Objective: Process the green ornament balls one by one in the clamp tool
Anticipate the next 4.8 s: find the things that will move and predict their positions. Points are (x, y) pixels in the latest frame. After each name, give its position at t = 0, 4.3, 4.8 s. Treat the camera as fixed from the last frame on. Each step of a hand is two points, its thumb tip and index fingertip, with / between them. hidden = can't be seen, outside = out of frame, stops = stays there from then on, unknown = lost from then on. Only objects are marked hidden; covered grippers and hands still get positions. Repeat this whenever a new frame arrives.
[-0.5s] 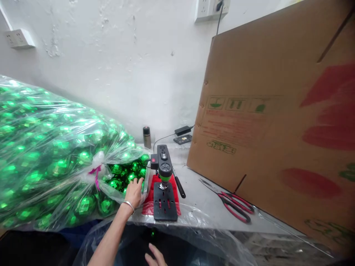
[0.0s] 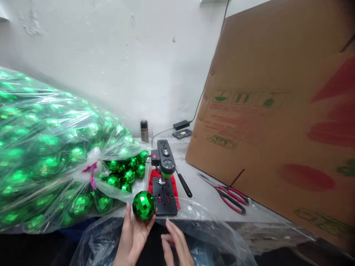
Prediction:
green faceted ornament ball: (144, 205) (156, 192) (162, 195)
left hand: (135, 203)/(144, 199) (159, 191)/(153, 183) (167, 198)/(158, 185)

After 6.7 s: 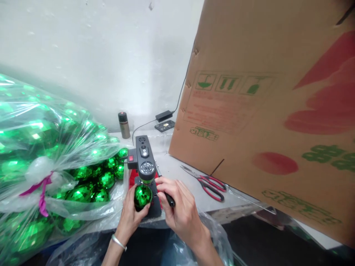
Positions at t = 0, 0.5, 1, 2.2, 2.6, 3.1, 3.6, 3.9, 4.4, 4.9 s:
green faceted ornament ball: (143, 196) (151, 197) (146, 196) (150, 196) (150, 197) (150, 197) (151, 196) (151, 195) (150, 195) hidden
black-handled press lever: (168, 197) (169, 197) (169, 197) (168, 206) (170, 209) (170, 209) (169, 206) (170, 209) (172, 202) (169, 203)
left hand: (146, 201)/(138, 185) (155, 202)/(146, 185) (151, 203)/(140, 185) (154, 206)/(145, 185) (154, 206)/(145, 185) (155, 207)/(146, 186) (155, 208)/(146, 185) (155, 207)/(146, 185) (154, 204)/(145, 184) unknown
right hand: (161, 194)/(155, 191) (161, 195)/(155, 191) (162, 194)/(155, 191) (162, 194)/(156, 206) (163, 195)/(157, 207) (163, 196)/(157, 208) (163, 193)/(157, 209) (163, 197)/(157, 210) (162, 189)/(156, 202) (161, 189)/(156, 201)

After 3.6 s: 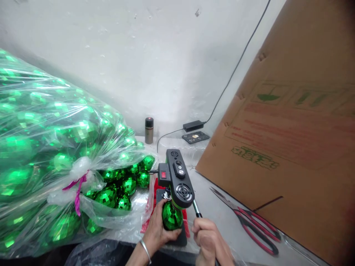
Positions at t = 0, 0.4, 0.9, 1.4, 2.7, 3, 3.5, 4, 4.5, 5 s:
green faceted ornament ball: hidden hidden hidden hidden (160, 223) (161, 212) (164, 212) (170, 215) stops
black-handled press lever: (211, 250) (209, 254) (215, 247) (212, 249) (219, 244) (218, 248) (216, 248) (217, 249) (213, 253) (213, 254)
right hand: (204, 230)/(194, 250) (201, 233)/(192, 249) (202, 224)/(193, 239) (203, 225)/(194, 239) (204, 215)/(198, 236) (204, 219)/(198, 239) (203, 220)/(200, 241) (203, 221)/(200, 241) (203, 229)/(196, 247) (203, 231)/(196, 250)

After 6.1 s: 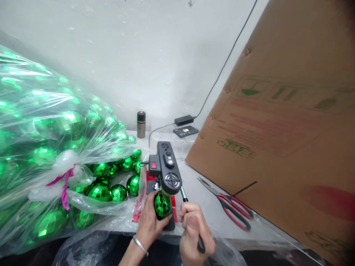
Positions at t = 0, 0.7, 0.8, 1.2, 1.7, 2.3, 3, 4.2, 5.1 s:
green faceted ornament ball: (163, 205) (163, 204) (162, 204) (162, 203) (143, 263) hidden hidden hidden hidden
green faceted ornament ball: (134, 185) (134, 185) (134, 185) (134, 185) (134, 185) (130, 171) (151, 209) (162, 204) (164, 204)
black-handled press lever: (196, 233) (188, 234) (186, 234) (202, 220) (194, 229) (194, 227) (201, 222) (201, 225) (198, 232)
left hand: (166, 213)/(157, 192) (166, 213)/(157, 192) (166, 214)/(157, 192) (165, 214)/(155, 192) (141, 240)/(144, 223) (135, 179)/(126, 163) (155, 213)/(145, 196) (168, 212)/(157, 190) (168, 212)/(159, 190)
right hand: (189, 214)/(180, 229) (183, 220)/(175, 230) (183, 222)/(174, 229) (192, 199)/(184, 219) (189, 207)/(181, 223) (188, 206)/(181, 223) (191, 197)/(184, 217) (190, 204)/(182, 219) (189, 213)/(182, 229)

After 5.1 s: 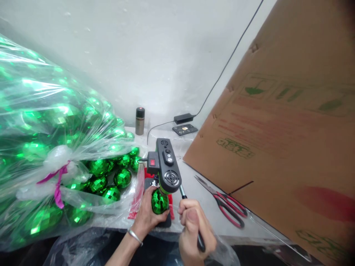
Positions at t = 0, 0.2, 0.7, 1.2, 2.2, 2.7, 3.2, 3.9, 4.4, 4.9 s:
green faceted ornament ball: (123, 178) (123, 178) (123, 178) (123, 178) (123, 178) (123, 178) (123, 178) (127, 195) (152, 201) (158, 201)
black-handled press lever: (195, 231) (195, 232) (195, 232) (194, 231) (189, 230) (201, 221) (194, 227) (198, 222) stops
left hand: (164, 209)/(156, 187) (164, 209)/(156, 187) (164, 208)/(156, 188) (164, 208)/(156, 188) (166, 208)/(158, 188) (165, 209)/(157, 187) (140, 227)/(146, 217) (120, 192)/(122, 178) (156, 208)/(145, 188) (160, 209)/(153, 188)
right hand: (187, 211)/(180, 227) (187, 211)/(179, 227) (188, 212)/(180, 228) (190, 212)/(179, 228) (188, 214)/(178, 231) (191, 199)/(184, 221) (187, 204)/(180, 221) (190, 198)/(184, 218) (189, 197)/(185, 217) (189, 199)/(185, 220)

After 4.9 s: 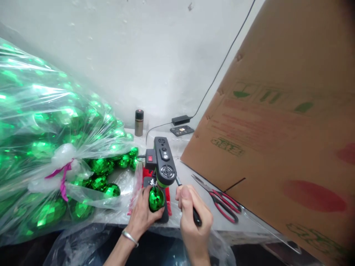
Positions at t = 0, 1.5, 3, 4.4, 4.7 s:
black-handled press lever: (192, 210) (188, 220) (186, 218) (186, 214) (187, 214)
left hand: (158, 206)/(151, 186) (163, 208)/(156, 187) (164, 207)/(157, 186) (137, 217)/(143, 204) (135, 161)/(134, 156)
right hand: (182, 191)/(179, 209) (182, 202)/(175, 219) (184, 202)/(177, 220) (180, 193)/(174, 208) (181, 197)/(174, 209)

